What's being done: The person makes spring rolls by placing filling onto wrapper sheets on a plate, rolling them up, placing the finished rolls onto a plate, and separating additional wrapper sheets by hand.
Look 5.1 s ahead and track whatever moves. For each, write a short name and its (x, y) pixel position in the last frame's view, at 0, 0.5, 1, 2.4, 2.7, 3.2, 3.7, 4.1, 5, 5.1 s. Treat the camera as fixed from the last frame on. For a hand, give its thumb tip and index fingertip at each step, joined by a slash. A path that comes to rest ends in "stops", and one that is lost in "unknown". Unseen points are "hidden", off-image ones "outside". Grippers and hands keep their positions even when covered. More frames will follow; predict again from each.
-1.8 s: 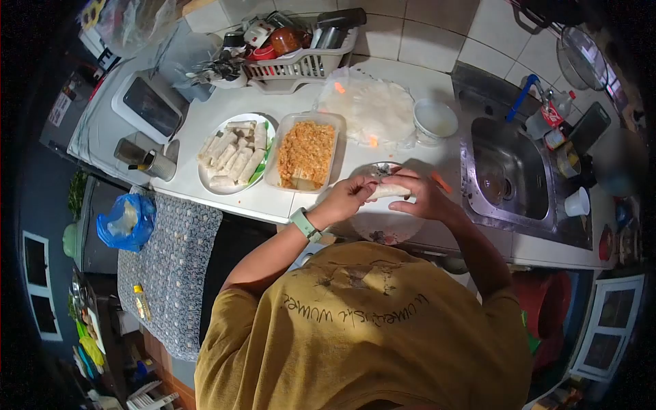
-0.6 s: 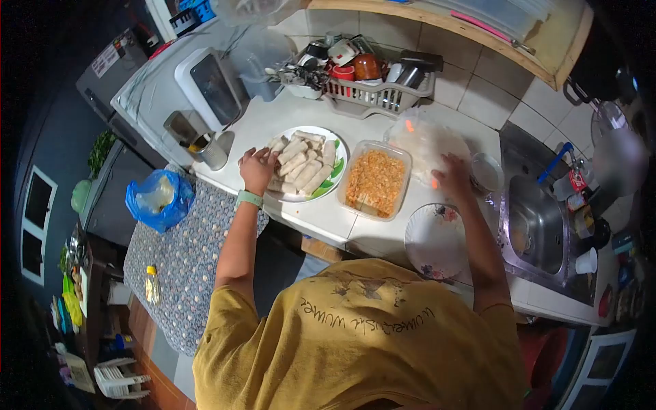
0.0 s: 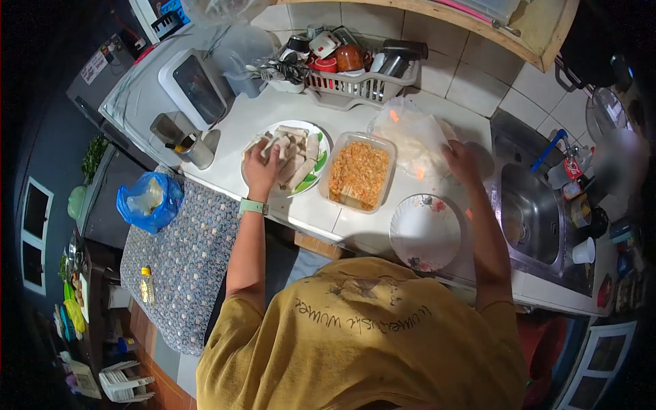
white spring roll: (273, 147) (256, 153) stops
wrapper sheet for a spring roll: (412, 131) (419, 224) stops
portion of orange filling: hidden hidden hidden hidden hidden (349, 175) (355, 170) (429, 233) (434, 238) (434, 238)
left hand: (277, 148)/(266, 141) (228, 173)/(230, 172) (277, 162)/(273, 154) (322, 157)/(322, 144) (323, 156)/(322, 143) (321, 156)/(318, 144) (324, 155)/(319, 144) (386, 190)/(385, 176) (423, 248)/(426, 221) (417, 250)/(424, 224)
right hand: (442, 147)/(444, 145) (481, 248)/(485, 228) outside/(554, 399) (343, 195)/(343, 194) (342, 179)/(339, 172) (342, 187)/(339, 174) (346, 178)/(344, 169) (427, 234)/(422, 223) (441, 248)/(431, 220) (439, 255)/(430, 225)

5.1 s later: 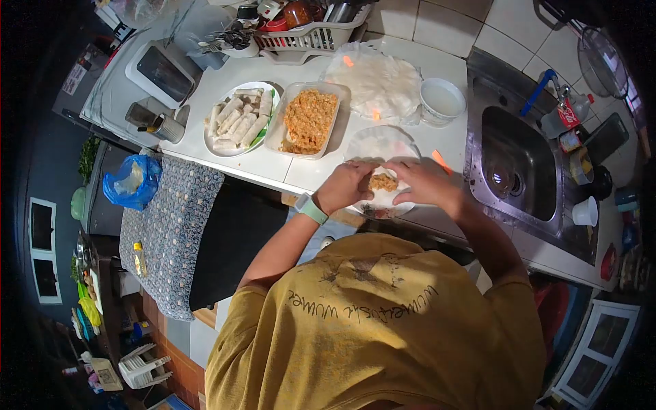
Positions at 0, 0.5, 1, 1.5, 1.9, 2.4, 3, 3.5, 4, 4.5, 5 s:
left hand: (372, 196)/(378, 167) (374, 190)/(374, 178) (374, 187)/(374, 180) (351, 203)/(351, 181) (320, 208)/(318, 189) (335, 193)/(334, 180) (367, 190)/(365, 184) (373, 190)/(376, 175) (369, 199)/(369, 184) (373, 168)/(377, 152) (389, 184)/(394, 173)
right hand: (399, 201)/(385, 168) (392, 191)/(389, 179) (383, 188)/(385, 181) (319, 144)/(317, 141) (308, 139)/(303, 137) (361, 165)/(359, 159) (388, 188)/(384, 182) (386, 189)/(383, 177) (386, 204)/(385, 197) (391, 169)/(386, 155) (414, 182)/(416, 173)

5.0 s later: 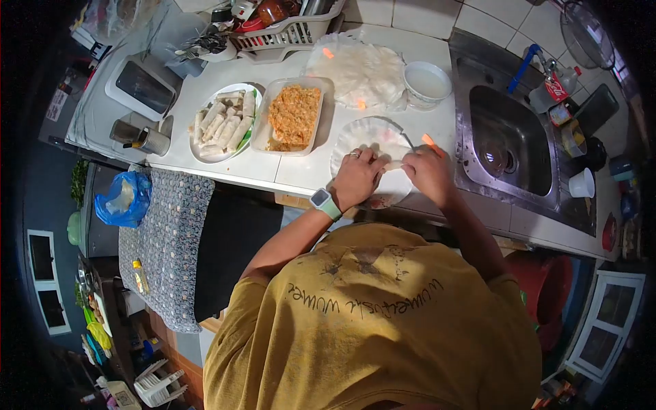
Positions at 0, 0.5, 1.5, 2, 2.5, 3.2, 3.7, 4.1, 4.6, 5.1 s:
wrapper sheet for a spring roll: (381, 152) (378, 155) (364, 158) (368, 157) (375, 168) (373, 168) (375, 160) (373, 169) (374, 161) (376, 167)
left hand: (382, 172)/(386, 161) (374, 174)/(376, 151) (353, 165)/(340, 148) (368, 173)/(360, 157) (378, 185)/(378, 151) (362, 183)/(365, 166) (365, 168)/(362, 159) (362, 180)/(363, 166) (366, 167)/(365, 156) (367, 175)/(367, 163)
right hand: (406, 168)/(408, 159) (390, 169)/(388, 165) (382, 177)/(367, 168) (382, 176)/(371, 163) (374, 171)/(360, 150) (383, 190)/(381, 169) (378, 165)/(378, 156) (377, 181)/(378, 171) (384, 162)/(380, 158) (379, 178)/(382, 166)

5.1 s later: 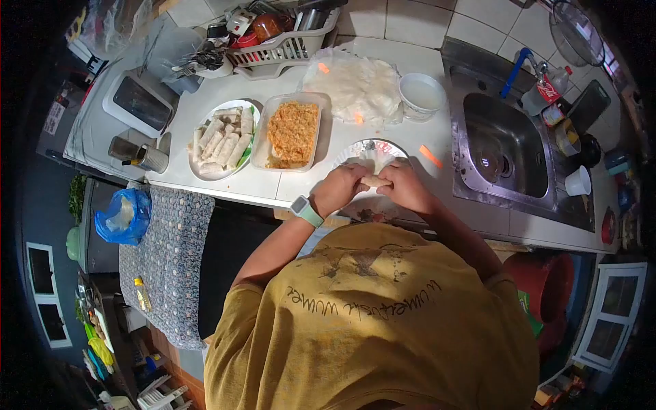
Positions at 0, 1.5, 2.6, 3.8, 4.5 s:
wrapper sheet for a spring roll: (375, 180) (377, 177) (378, 177) (373, 167) (357, 167)
left hand: (367, 189)/(367, 177) (364, 185)/(367, 176) (376, 207)/(372, 178) (364, 178)/(364, 164) (360, 173)/(360, 160)
right hand: (379, 191)/(381, 180) (397, 110)/(406, 93) (370, 162)/(365, 141) (384, 180)/(377, 167) (368, 171)/(359, 160)

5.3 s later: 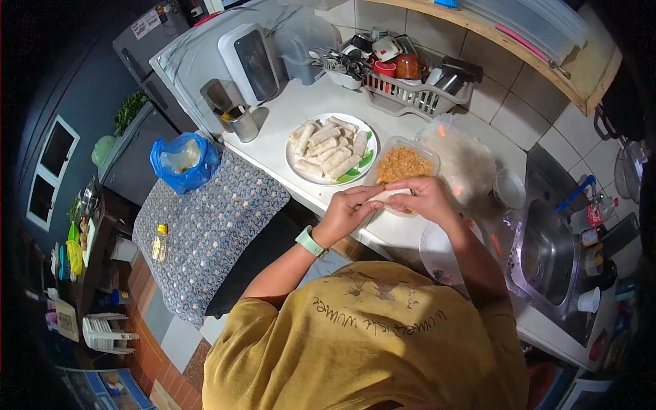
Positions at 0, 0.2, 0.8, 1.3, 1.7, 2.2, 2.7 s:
wrapper sheet for a spring roll: (387, 196) (366, 178) (324, 157) (342, 164) (320, 170) stops
thin round wrapper sheet: hidden hidden hidden (465, 159) (459, 145) (475, 195) (482, 194)
thin round wrapper sheet: hidden hidden hidden hidden hidden (478, 210) (555, 230)
left hand: (380, 209)/(382, 191) (360, 191)/(360, 173) (343, 169)/(341, 157) (357, 177)/(354, 166) (388, 183)/(380, 164) (477, 185)/(482, 193) (463, 152)/(469, 166)
right hand: (391, 199)/(385, 186) (371, 184)/(365, 170) (400, 140)/(403, 124) (447, 172)/(450, 163) (465, 147)/(468, 140) (475, 191)/(470, 183) (575, 240)/(573, 234)

